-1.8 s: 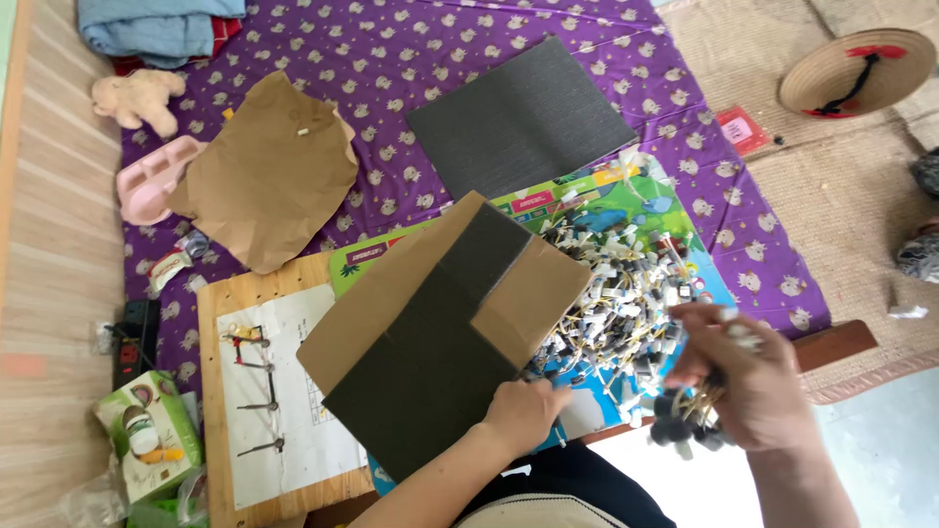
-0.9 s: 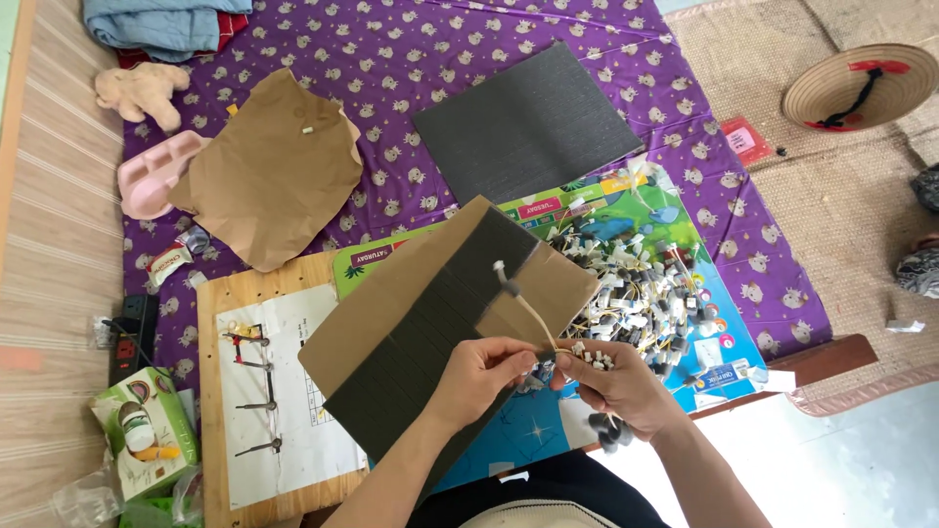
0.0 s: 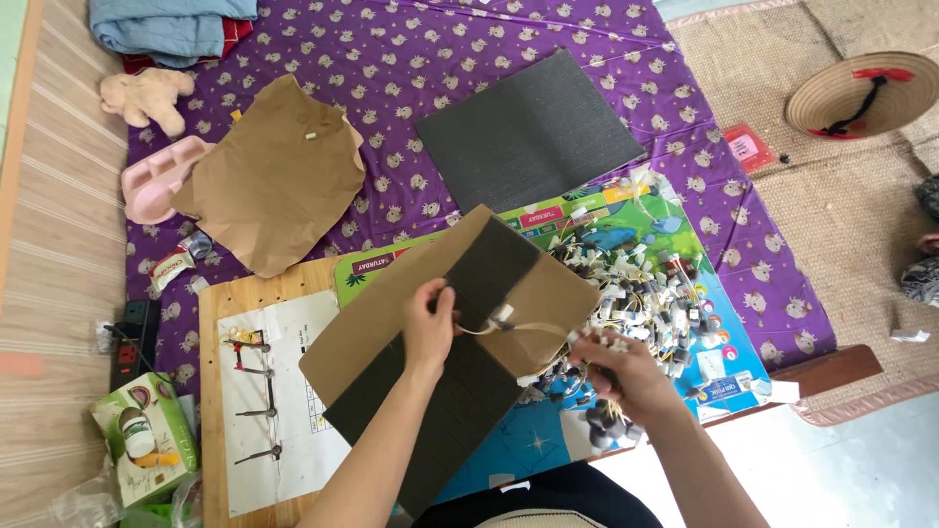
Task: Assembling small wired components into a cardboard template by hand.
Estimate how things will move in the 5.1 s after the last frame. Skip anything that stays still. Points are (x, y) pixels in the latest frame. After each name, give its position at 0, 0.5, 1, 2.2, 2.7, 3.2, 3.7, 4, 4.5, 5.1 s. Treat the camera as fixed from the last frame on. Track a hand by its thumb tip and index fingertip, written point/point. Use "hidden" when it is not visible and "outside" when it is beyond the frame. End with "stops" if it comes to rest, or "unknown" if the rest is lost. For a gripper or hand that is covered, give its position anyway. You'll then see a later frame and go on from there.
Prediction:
bundle of wired connectors: (607, 386) (570, 338) (566, 334) (551, 394) (554, 389) (543, 399) (564, 403) (567, 422) (569, 425) (569, 397)
yellow wire with white connectors: (540, 327) (518, 305) (520, 299) (519, 337) (466, 315) (460, 350) (434, 364) (423, 467) (421, 459) (510, 378)
yellow wire with white connectors: (478, 329) (452, 263) stops
dark foam strip: hidden hidden hidden (464, 376) (487, 368) (484, 378) (484, 387) (488, 459) (483, 440) (502, 382)
left hand: (451, 289)/(445, 283) (461, 370)/(476, 335) (448, 421)/(458, 421) (473, 353)/(452, 283) (489, 355)/(458, 282) (482, 347)/(475, 290) (441, 363)/(475, 359) (444, 333)/(458, 330) (467, 411)/(478, 412) (494, 407)/(483, 401)
right hand: (578, 348)/(575, 356) (547, 326)/(552, 339) (548, 319)/(553, 330) (537, 333)/(517, 322) (519, 360)/(522, 349) (489, 396)/(500, 386) (530, 390)/(530, 368) (510, 449)/(509, 435) (512, 444)/(510, 434) (513, 374)/(521, 385)

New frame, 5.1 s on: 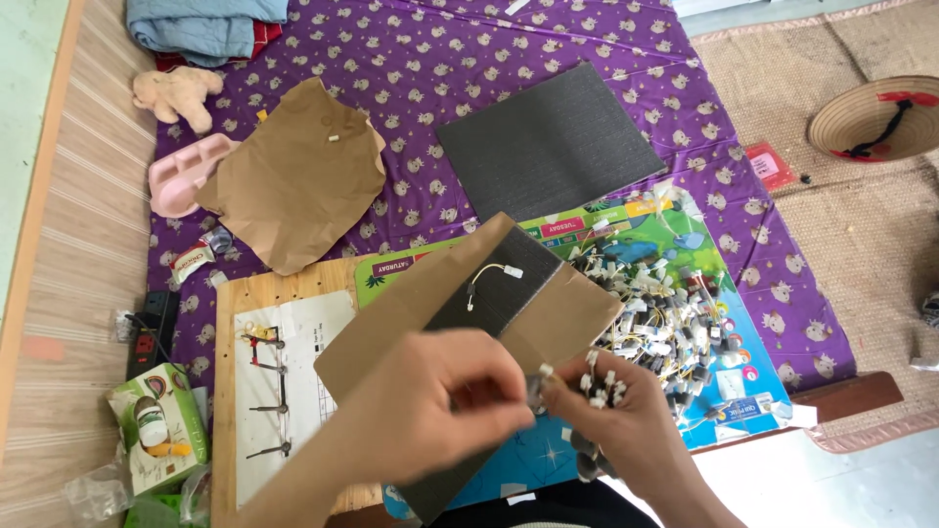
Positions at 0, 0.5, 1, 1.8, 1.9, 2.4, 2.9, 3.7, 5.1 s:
bundle of wired connectors: (597, 411) (576, 440) (578, 425) (580, 422) (583, 427) (576, 446) (597, 402) (604, 423) (610, 420)
yellow wire with white connectors: (537, 389) (480, 355) (466, 356) (441, 401) (441, 400) (439, 431) (581, 440) hidden hidden
yellow wire with white connectors: (486, 268) (486, 268) (486, 268) (486, 268) (486, 268) (486, 268) (486, 268) (530, 310) (567, 299)
dark foam strip: (533, 393) (535, 374) (521, 367) (512, 382) (513, 386) (503, 406) hidden hidden hidden
left hand: (531, 418)/(519, 412) (524, 384)/(517, 399) (534, 430)/(544, 372) (531, 408)/(531, 382) (531, 413)/(527, 381) (527, 421)/(521, 398) (584, 470)/(552, 513) (503, 324)/(508, 313) (553, 454)/(540, 464)
right hand: (540, 385)/(547, 396) (561, 378)/(565, 383) (545, 392)/(550, 384) (537, 399)/(541, 382) (546, 396)/(551, 386) (534, 402)/(526, 403) (561, 360)/(559, 333) (578, 343)/(550, 349) (600, 345)/(572, 347)

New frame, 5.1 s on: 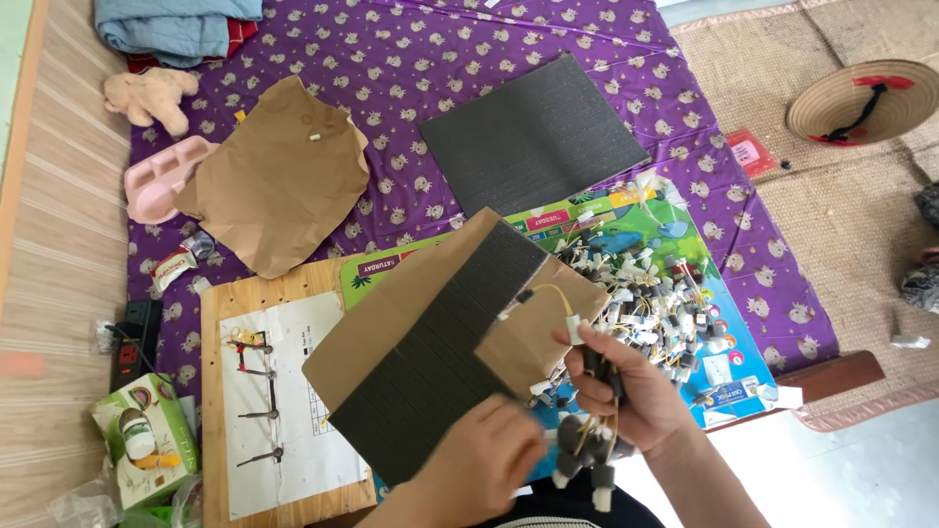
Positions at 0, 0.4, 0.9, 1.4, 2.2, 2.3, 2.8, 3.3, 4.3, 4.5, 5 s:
bundle of wired connectors: (596, 408) (566, 387) (555, 369) (553, 369) (532, 408) (527, 413) (570, 395) (574, 407) (566, 424) (578, 407) (556, 452)
yellow wire with white connectors: (549, 289) (509, 292) (512, 282) (513, 281) (437, 333) (449, 341) (503, 300) (476, 326) (457, 352) (453, 358) (427, 426)
dark foam strip: hidden hidden hidden hidden (478, 427) (487, 414) (450, 378) (498, 378) (505, 382) (502, 391) (480, 395)
left hand: (539, 444)/(527, 455) (371, 516)/(405, 476) (358, 377)/(367, 382) (467, 370)/(484, 350) (463, 428)/(439, 410) (473, 394)/(454, 375) (451, 357)/(455, 375) (504, 372)/(492, 403) (501, 388)/(507, 370) (460, 387)/(457, 357) (486, 343)/(496, 332)
right hand: (584, 334)/(556, 337) (535, 327)/(536, 332) (529, 314)/(526, 312) (530, 314)/(531, 315) (480, 368)/(466, 384) (480, 368)/(474, 383) (542, 341)/(545, 336) (521, 385)/(544, 375) (525, 398)/(545, 389) (523, 409)/(539, 395) (498, 448)/(496, 437)

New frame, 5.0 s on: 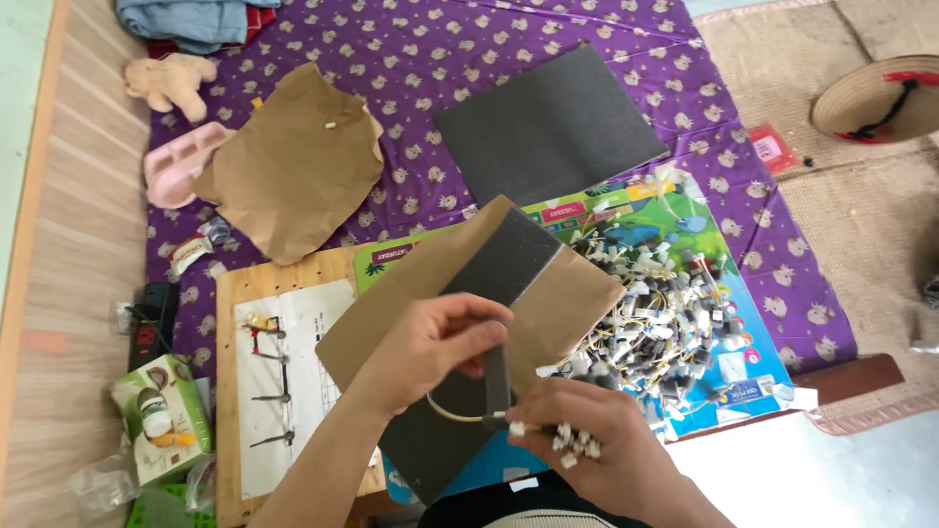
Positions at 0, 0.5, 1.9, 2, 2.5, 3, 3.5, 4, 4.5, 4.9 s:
bundle of wired connectors: (572, 443) (592, 409) (578, 442) (579, 442) (582, 417) (588, 421) (582, 392) (592, 404) (743, 392) (677, 388)
yellow wire with white connectors: (446, 412) (480, 351) (457, 406) (455, 407) (523, 409) (551, 435) hidden hidden hidden hidden
dark foam strip: (496, 384) (521, 384) (507, 409) (508, 413) (503, 409) hidden hidden hidden hidden hidden
left hand: (503, 332)/(513, 322) (531, 430)/(527, 421) (519, 433)/(508, 395) (525, 439)/(511, 398) (559, 454)/(531, 478) (573, 448)/(525, 502) (601, 449)/(577, 402) (578, 421)/(570, 451) (541, 364)/(541, 359) (581, 352)/(578, 365)
right hand: (513, 437)/(511, 426) (534, 387)/(548, 382) (530, 398)/(526, 402) (532, 399)/(530, 406) (559, 335)/(523, 354) (560, 348)/(523, 348) (577, 317)/(548, 320) (548, 384)/(498, 372) (695, 352)/(682, 329) (634, 346)/(609, 336)

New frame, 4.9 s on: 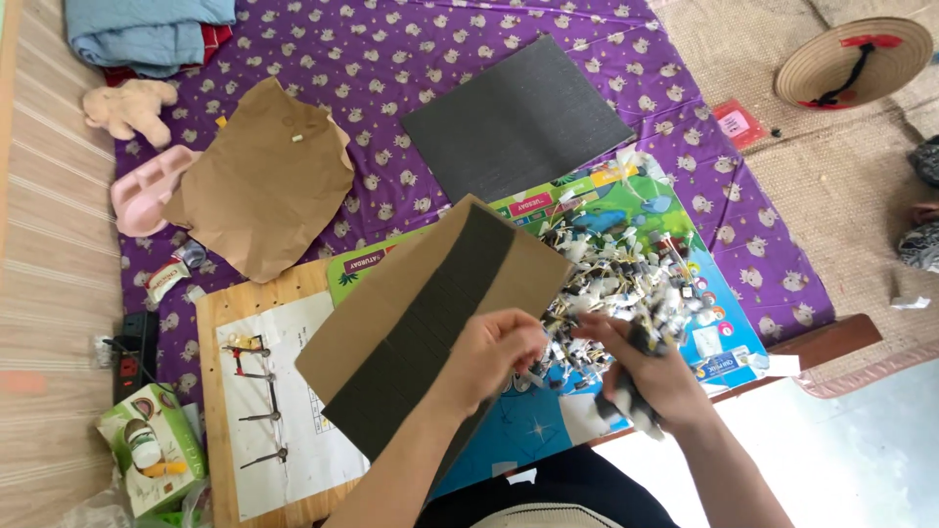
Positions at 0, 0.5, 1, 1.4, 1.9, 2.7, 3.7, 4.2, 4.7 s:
bundle of wired connectors: (643, 367) (652, 347) (648, 343) (577, 349) (598, 365) (572, 374) (518, 346) stops
yellow wire with white connectors: hidden (553, 343) (514, 287) (528, 306) (538, 312) (486, 323) (460, 309) stops
yellow wire with white connectors: hidden hidden (519, 288) (525, 296) (528, 300) (478, 316) stops
left hand: (545, 340)/(542, 353) (546, 358)/(552, 360) (507, 322)/(507, 321) (535, 362)/(539, 342) (525, 303)/(521, 300) (497, 318)/(513, 326) (443, 384)/(441, 342) (485, 418)/(471, 414) (464, 385)/(453, 368)
right hand: (598, 329)/(576, 321) (613, 298)/(595, 297) (606, 296)/(588, 289) (521, 334)/(527, 323) (552, 346)/(538, 346) (529, 362)/(531, 367) (484, 322)/(484, 327) stops

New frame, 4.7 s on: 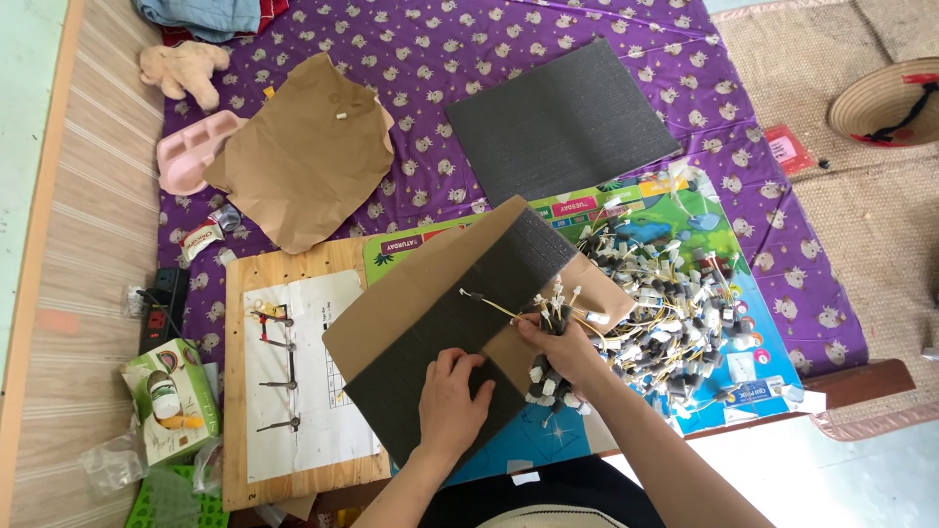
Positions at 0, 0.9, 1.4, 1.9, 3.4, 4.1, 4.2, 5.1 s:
bundle of wired connectors: (553, 349) (562, 361) (595, 381) (597, 390) (608, 399) (599, 403) (599, 400) (604, 411)
yellow wire with white connectors: (497, 307) (473, 312) (495, 297) (485, 315) (486, 381) (477, 390) (480, 386) (478, 332)
dark foam strip: hidden (488, 392) (487, 379) (520, 354) (522, 375) (502, 352) (505, 350) (537, 358)
left hand: (490, 382)/(480, 363) (496, 349)/(469, 304) (505, 351)/(515, 373) (530, 350)/(538, 375) (500, 319)/(504, 311) (491, 319)/(487, 274) (493, 317)/(490, 278) (513, 363)/(517, 360)
right hand: (520, 319)/(518, 326) (515, 340)/(513, 334) (551, 349)/(524, 322) (546, 352)/(536, 352) (545, 391)/(537, 381) (534, 402)/(532, 390) (538, 388)/(534, 381) (562, 365)/(553, 365)

